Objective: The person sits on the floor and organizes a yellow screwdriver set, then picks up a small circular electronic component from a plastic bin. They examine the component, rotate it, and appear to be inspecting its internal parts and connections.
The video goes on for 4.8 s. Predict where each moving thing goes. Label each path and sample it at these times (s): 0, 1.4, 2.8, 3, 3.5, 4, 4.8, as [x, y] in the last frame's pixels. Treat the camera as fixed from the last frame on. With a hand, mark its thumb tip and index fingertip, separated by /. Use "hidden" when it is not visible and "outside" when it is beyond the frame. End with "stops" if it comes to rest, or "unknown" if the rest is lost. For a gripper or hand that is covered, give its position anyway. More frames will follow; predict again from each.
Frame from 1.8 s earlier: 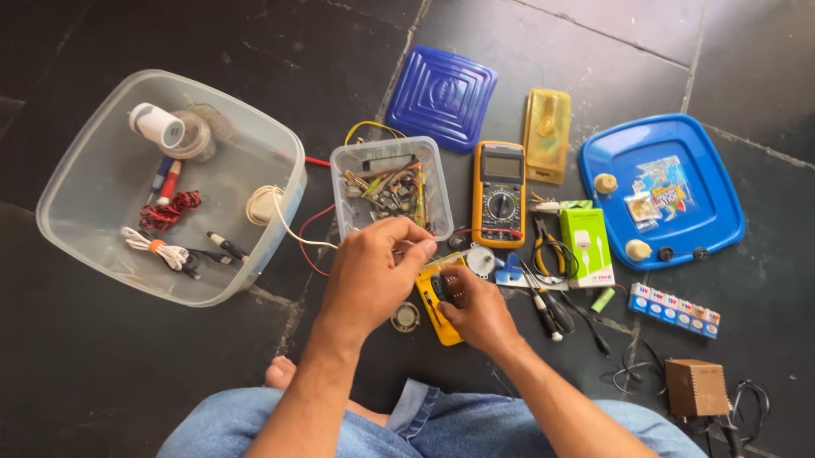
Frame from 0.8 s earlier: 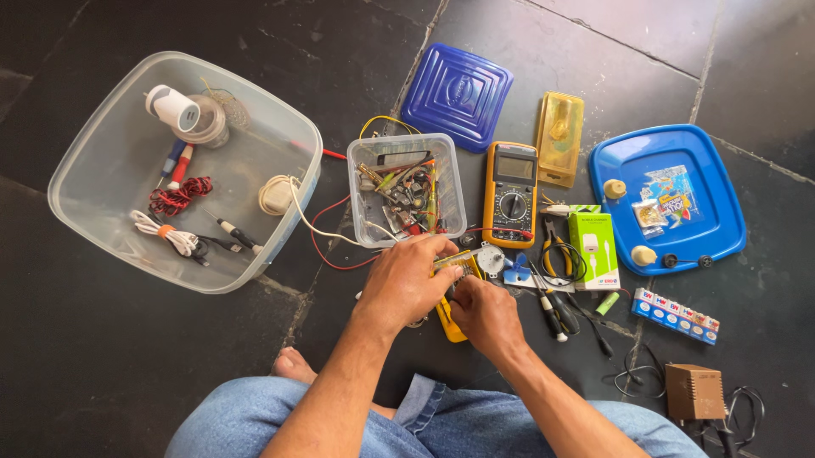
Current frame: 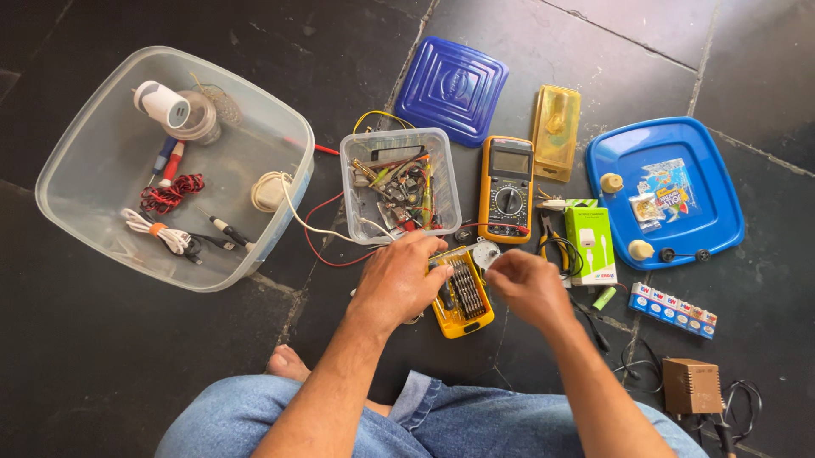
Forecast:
black screwdriver handle: [446, 294] hidden [444, 281] [454, 275] [495, 282] [481, 289] [492, 287]
left hand: [450, 268]/[443, 245] [460, 327]/[453, 292] [438, 260]/[436, 254] [437, 259]/[435, 252] [443, 266]/[426, 264] [437, 313]/[422, 307] [464, 305]/[451, 301]
right hand: [490, 273]/[494, 271] [489, 277]/[487, 291] [435, 297]/[450, 289] [451, 289]/[459, 287] [486, 295]/[478, 280] [469, 302]/[470, 300] [464, 300]/[467, 299]

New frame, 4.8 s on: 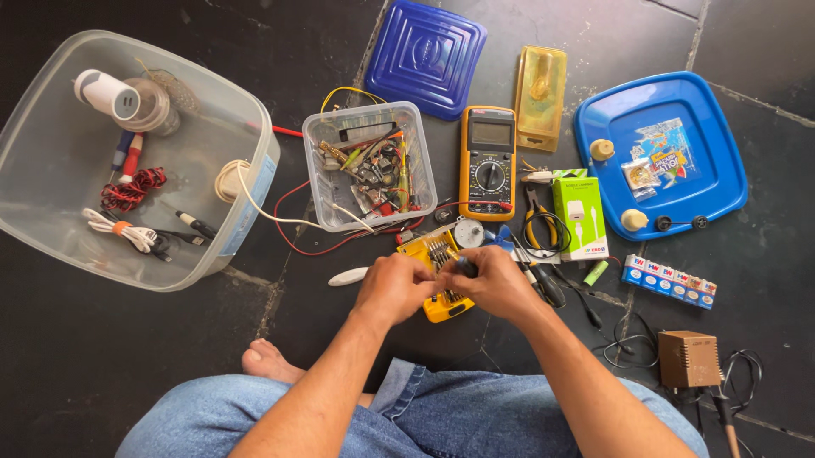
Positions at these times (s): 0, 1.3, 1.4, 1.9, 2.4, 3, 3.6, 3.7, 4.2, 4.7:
black screwdriver handle: [463, 266] [440, 289] [441, 289] [438, 287] [441, 284] [431, 276] [429, 283] stops
left hand: [443, 283]/[430, 279] [412, 282]/[408, 279] [415, 285]/[407, 280] [411, 282]/[404, 284] [411, 280]/[410, 293] [408, 278]/[404, 284] [407, 259]/[398, 233] [414, 261]/[401, 233] [417, 251]/[405, 239] [417, 248]/[410, 242]
right hand: [441, 278]/[445, 276] [433, 307]/[442, 298] [431, 308]/[443, 296] [432, 301]/[441, 289] [436, 299]/[443, 287] [433, 294]/[438, 274] [433, 304]/[444, 283] [431, 303]/[441, 279] [435, 303]/[441, 282] [443, 305]/[447, 290]

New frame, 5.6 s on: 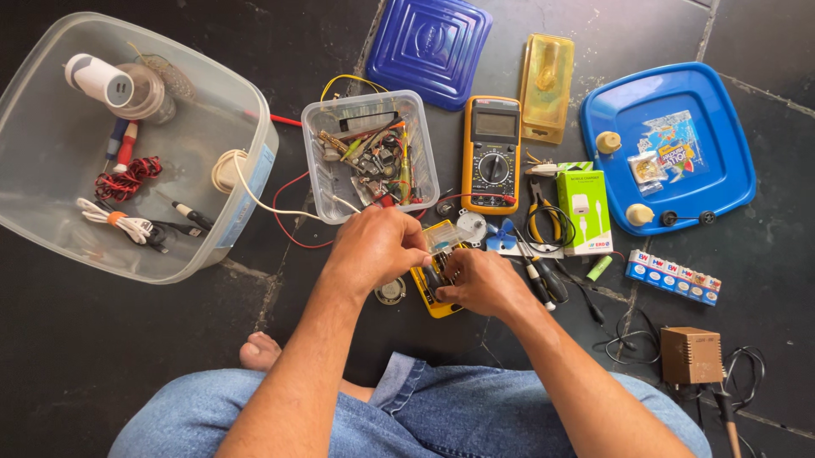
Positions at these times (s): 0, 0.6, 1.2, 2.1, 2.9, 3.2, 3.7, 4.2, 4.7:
black screwdriver handle: [432, 276] [433, 274] [433, 274] [438, 266] [436, 254] [427, 265] stops
left hand: [426, 261]/[418, 252] [437, 300]/[416, 238] [437, 314]/[427, 237] [423, 243]/[417, 231] stops
right hand: [440, 298]/[452, 279] [476, 300]/[486, 291] [480, 300]/[501, 294] [445, 292]/[464, 284] [438, 262]/[446, 246] [427, 277]/[437, 264] [425, 276]/[435, 260] [474, 266]/[477, 261] [435, 286]/[452, 281]

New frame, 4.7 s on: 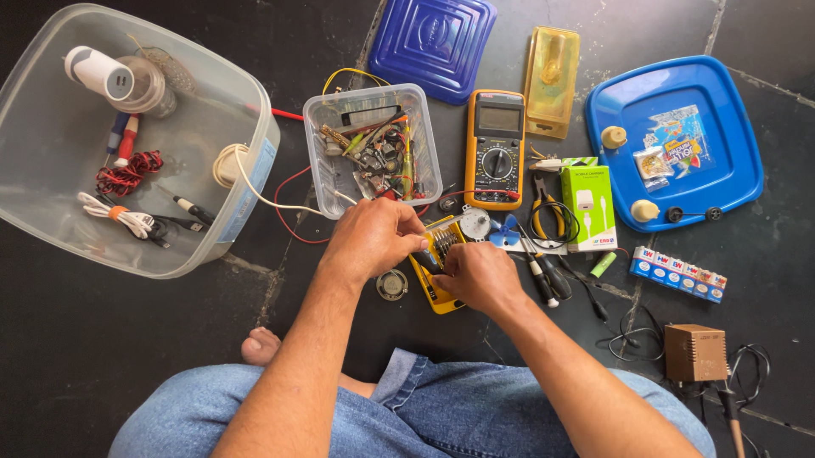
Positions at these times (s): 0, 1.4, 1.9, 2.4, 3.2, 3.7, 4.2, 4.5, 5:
left hand: [423, 242]/[417, 234] [431, 270]/[424, 246] [447, 307]/[434, 228] [449, 309]/[435, 228] [447, 312]/[434, 219] [434, 295]/[435, 217] [416, 250]/[407, 187] [364, 219]/[347, 162] [400, 213]/[387, 158]
right hand: [437, 283]/[454, 277] [443, 272]/[458, 275] [486, 264]/[490, 260] [486, 264]/[478, 249] [464, 290]/[487, 274] [464, 284]/[486, 272] [437, 271]/[458, 232] [425, 296]/[448, 224] [448, 298]/[476, 218]

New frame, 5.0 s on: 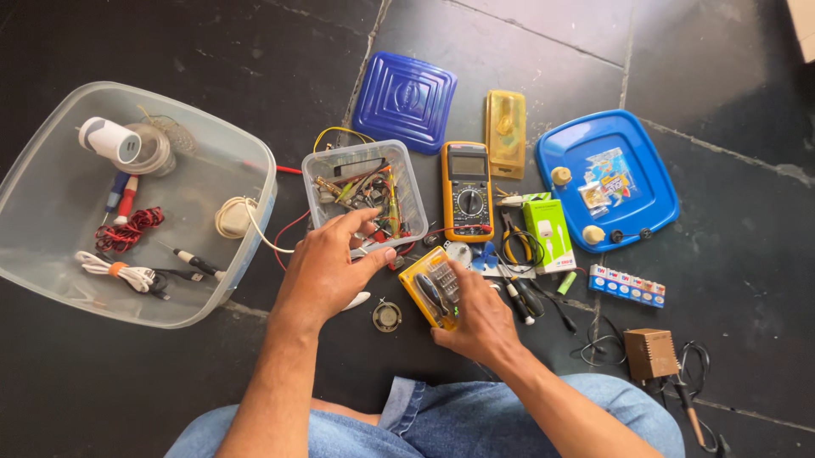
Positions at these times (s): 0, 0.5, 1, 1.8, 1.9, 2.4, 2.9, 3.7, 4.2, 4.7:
yellow screwdriver set case: [436, 289] [678, 236] [697, 265] stops
black screwdriver handle: [428, 291] [677, 230] [693, 260] [689, 253] stops
pair of black wheels on axle: [630, 235] [630, 235] [630, 235] [618, 232] [622, 239] [642, 271] [646, 267] [657, 256] stops
small clear bin of electronic parts: [365, 198] [365, 198] [365, 198] [365, 198] [365, 198] [365, 198] [365, 198] [362, 219] [364, 230] [362, 223]
left hand: [393, 256]/[376, 209] [396, 259]/[379, 215] [402, 267]/[382, 225] [403, 271]/[383, 230] [404, 271]/[389, 225] [398, 263]/[380, 220] [316, 187]/[283, 151] [371, 249]/[362, 210] [368, 248]/[362, 213] [363, 239]/[356, 205]
right hand: [436, 333]/[453, 257] [643, 256]/[721, 238] [662, 276]/[729, 269] [616, 250]/[620, 244] [637, 246]/[644, 243] [631, 271]/[652, 266] [592, 222]/[613, 199] [412, 302]/[415, 285] [413, 299]/[416, 283] [417, 292]/[417, 277]

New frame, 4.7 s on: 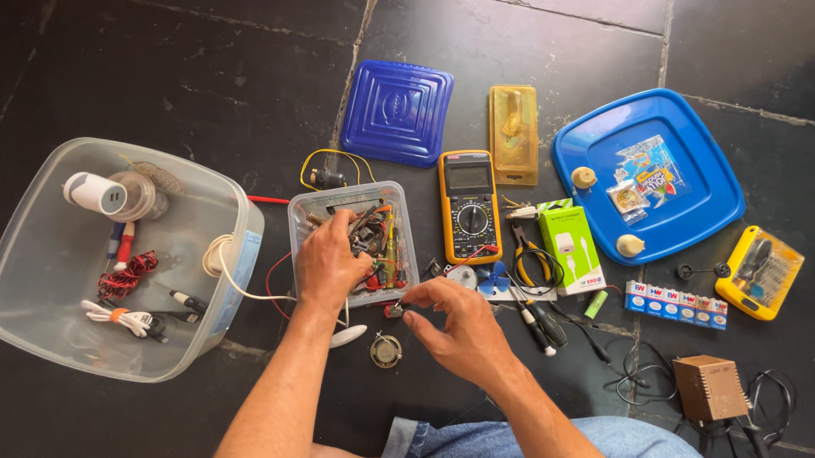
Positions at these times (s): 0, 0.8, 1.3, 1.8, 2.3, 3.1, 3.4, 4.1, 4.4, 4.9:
small round metal component: hidden [380, 267] [406, 279] [414, 272] [418, 270] [411, 274] [417, 267] hidden hidden hidden
tangled bunch of electronic parts: [363, 237] [357, 259] [361, 262] [344, 254] [362, 250] [360, 244] [360, 244] [360, 244] [360, 244] [351, 243]
left hand: [363, 254]/[352, 220] [362, 277]/[356, 226] [366, 278]/[363, 235] [347, 266]/[346, 238] [360, 281]/[357, 244] [394, 279]/[387, 274] [370, 258]/[369, 250] [363, 275]/[343, 249] [357, 265]/[338, 245] [352, 260]/[342, 226]
right hand: [408, 317]/[408, 299] [399, 291]/[395, 261] [414, 281]/[402, 279] [422, 278]/[413, 275] [428, 275]/[419, 272] [422, 278]/[413, 276] [423, 275]/[420, 272] [411, 287]/[410, 268] [406, 288]/[403, 284] [402, 289]/[399, 286]

